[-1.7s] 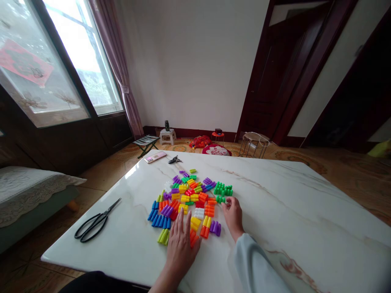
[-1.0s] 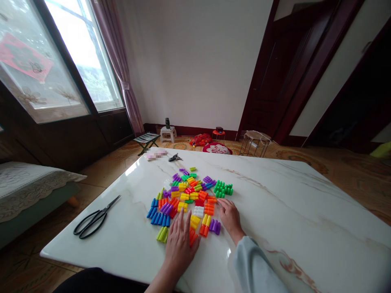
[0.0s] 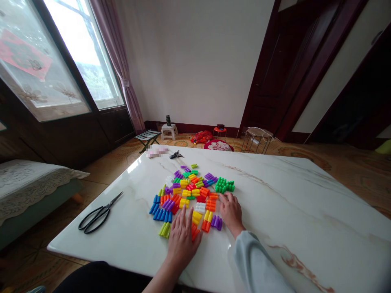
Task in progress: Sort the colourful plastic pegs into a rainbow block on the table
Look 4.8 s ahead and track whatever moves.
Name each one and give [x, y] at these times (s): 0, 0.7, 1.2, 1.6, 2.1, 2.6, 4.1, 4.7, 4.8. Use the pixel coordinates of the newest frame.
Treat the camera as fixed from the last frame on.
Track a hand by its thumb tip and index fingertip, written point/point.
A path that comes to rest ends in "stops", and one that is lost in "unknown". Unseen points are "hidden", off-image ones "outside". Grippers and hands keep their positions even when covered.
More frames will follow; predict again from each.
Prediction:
green peg block: [194, 173] [194, 173] [194, 173] [194, 173] [195, 172] [194, 170] [195, 201] stops
left hand: [197, 230]/[192, 209] [197, 225]/[196, 213] [191, 178]/[196, 173] [187, 176]/[194, 167] [188, 180]/[194, 171] [191, 176]/[193, 170] [184, 182]/[187, 179] [166, 194]/[163, 185] [165, 194]/[162, 185]
right hand: [225, 203]/[219, 194] [224, 208]/[220, 199] stops

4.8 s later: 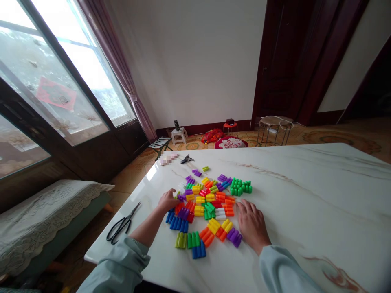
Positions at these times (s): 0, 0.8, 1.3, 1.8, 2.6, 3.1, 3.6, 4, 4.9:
green peg block: [209, 207] [209, 207] [209, 207] [210, 206] [257, 202] [249, 196] [245, 191] stops
lime peg block: [175, 196] [223, 247] [224, 228] hidden hidden hidden hidden hidden hidden
left hand: [179, 201]/[175, 192] [222, 247]/[218, 239] [209, 228]/[206, 222] [214, 239]/[204, 216] [211, 236]/[204, 216] [212, 236]/[205, 217] [211, 236]/[205, 217] [213, 238]/[210, 223] [213, 237]/[210, 223]
right hand: [242, 213]/[237, 203] [235, 236]/[231, 228] [221, 232]/[220, 230] [213, 213]/[210, 205] [260, 205]/[257, 199] [258, 205]/[253, 201] [251, 206]/[244, 197] [230, 209]/[227, 209] [209, 213]/[210, 208]

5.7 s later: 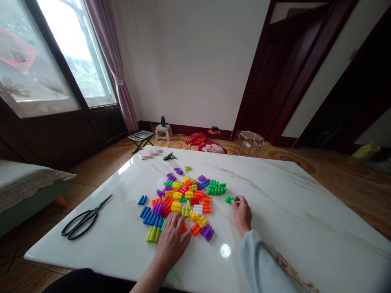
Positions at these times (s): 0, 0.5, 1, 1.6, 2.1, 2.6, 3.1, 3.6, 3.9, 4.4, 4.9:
green peg block: [230, 199] [231, 189] [226, 189] stops
green peg block: hidden hidden hidden hidden hidden [186, 191] [200, 220] [199, 229] [195, 225] [198, 226] [230, 198]
yellow peg block: hidden hidden hidden hidden hidden hidden [205, 212] [208, 220] [204, 207] [187, 200] [187, 200]
large purple peg block: [207, 233] [207, 233] [207, 233] [205, 232] [196, 252] stops
left hand: [188, 231]/[186, 218] [187, 231]/[186, 218] [188, 231]/[185, 217] [188, 232]/[186, 218] [184, 221]/[189, 212] [183, 198]/[188, 195] [201, 224]/[200, 216] [201, 234]/[198, 227] [193, 228]/[192, 222] [194, 228]/[192, 224] [200, 234]/[200, 237]
right hand: [234, 201]/[234, 198] [234, 192]/[234, 189] [229, 192]/[228, 188] [214, 220]/[217, 214] [203, 226]/[202, 222] [204, 225]/[201, 226] [206, 224]/[206, 218] [212, 223]/[211, 218] [207, 211]/[208, 204] [198, 228]/[199, 227] [234, 201]/[231, 197]

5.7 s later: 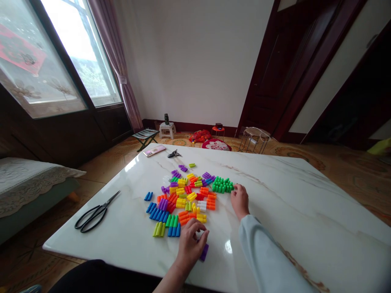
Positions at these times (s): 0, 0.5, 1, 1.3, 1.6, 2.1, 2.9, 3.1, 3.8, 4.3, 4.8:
green peg block: [174, 180] [174, 180] [174, 180] [177, 175] [178, 175] [178, 178] [181, 177] [183, 171] [187, 196] [200, 217] [234, 214]
purple peg block: hidden hidden hidden hidden hidden [180, 175] [175, 173] [189, 169] [214, 206] [197, 193] [197, 193]
left hand: [205, 231]/[205, 234] [205, 232]/[205, 235] [198, 222]/[202, 221] [174, 180]/[177, 175] [175, 182]/[176, 177] [178, 182]/[179, 177] [180, 179]/[181, 176] [181, 173]/[183, 170] [187, 199]/[187, 195] [198, 221]/[195, 214] [220, 267]/[225, 252]
right hand: [235, 193]/[232, 188] [224, 201]/[219, 192] [219, 209]/[216, 199] [219, 209]/[216, 199] [219, 209]/[216, 199] [219, 209]/[216, 198] [219, 209]/[216, 199] [219, 208]/[217, 198] [215, 208]/[212, 206] [204, 217]/[200, 210] [236, 216]/[237, 213]

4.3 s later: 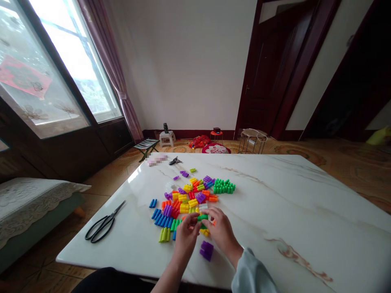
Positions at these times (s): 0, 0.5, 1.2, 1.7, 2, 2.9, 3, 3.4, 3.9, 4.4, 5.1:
green peg block: [203, 218] [236, 213] [219, 194] stops
purple and blue peg block: [208, 182] [208, 182] [208, 182] [208, 182] [208, 182] [208, 182] [208, 182] [212, 181] [213, 181] [205, 182] [191, 184]
left hand: [201, 222]/[198, 216] [225, 264]/[229, 250] [217, 242]/[219, 226] [216, 237]/[220, 223] [197, 182]/[200, 177] [197, 190]/[203, 188] [198, 192]/[203, 189] [211, 190]/[217, 177] [213, 185]/[216, 177] [212, 182]/[213, 178] [194, 176]/[196, 179]
right hand: [206, 218]/[202, 212] [238, 214]/[238, 212] [222, 196]/[222, 193] [226, 208]/[223, 210] stops

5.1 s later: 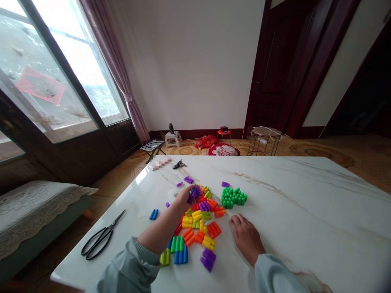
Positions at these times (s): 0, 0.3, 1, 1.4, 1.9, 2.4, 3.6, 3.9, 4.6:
small purple peg block: [225, 185] [225, 185] [225, 185] [225, 185] [217, 188] [207, 191] hidden hidden hidden
left hand: [199, 185]/[201, 188] [196, 202]/[196, 192] [197, 201]/[194, 198] [203, 197]/[200, 194] [224, 188]/[232, 185] [204, 196]/[210, 190] [180, 244]/[170, 225] [184, 240]/[175, 222] [187, 245]/[185, 229]
right hand: [237, 226]/[231, 223] [238, 226]/[231, 224] [237, 225]/[231, 223] [237, 225]/[231, 224] [239, 228]/[232, 226] [237, 224]/[230, 214] [214, 256]/[218, 230] [213, 258]/[214, 232] [212, 260]/[214, 235]

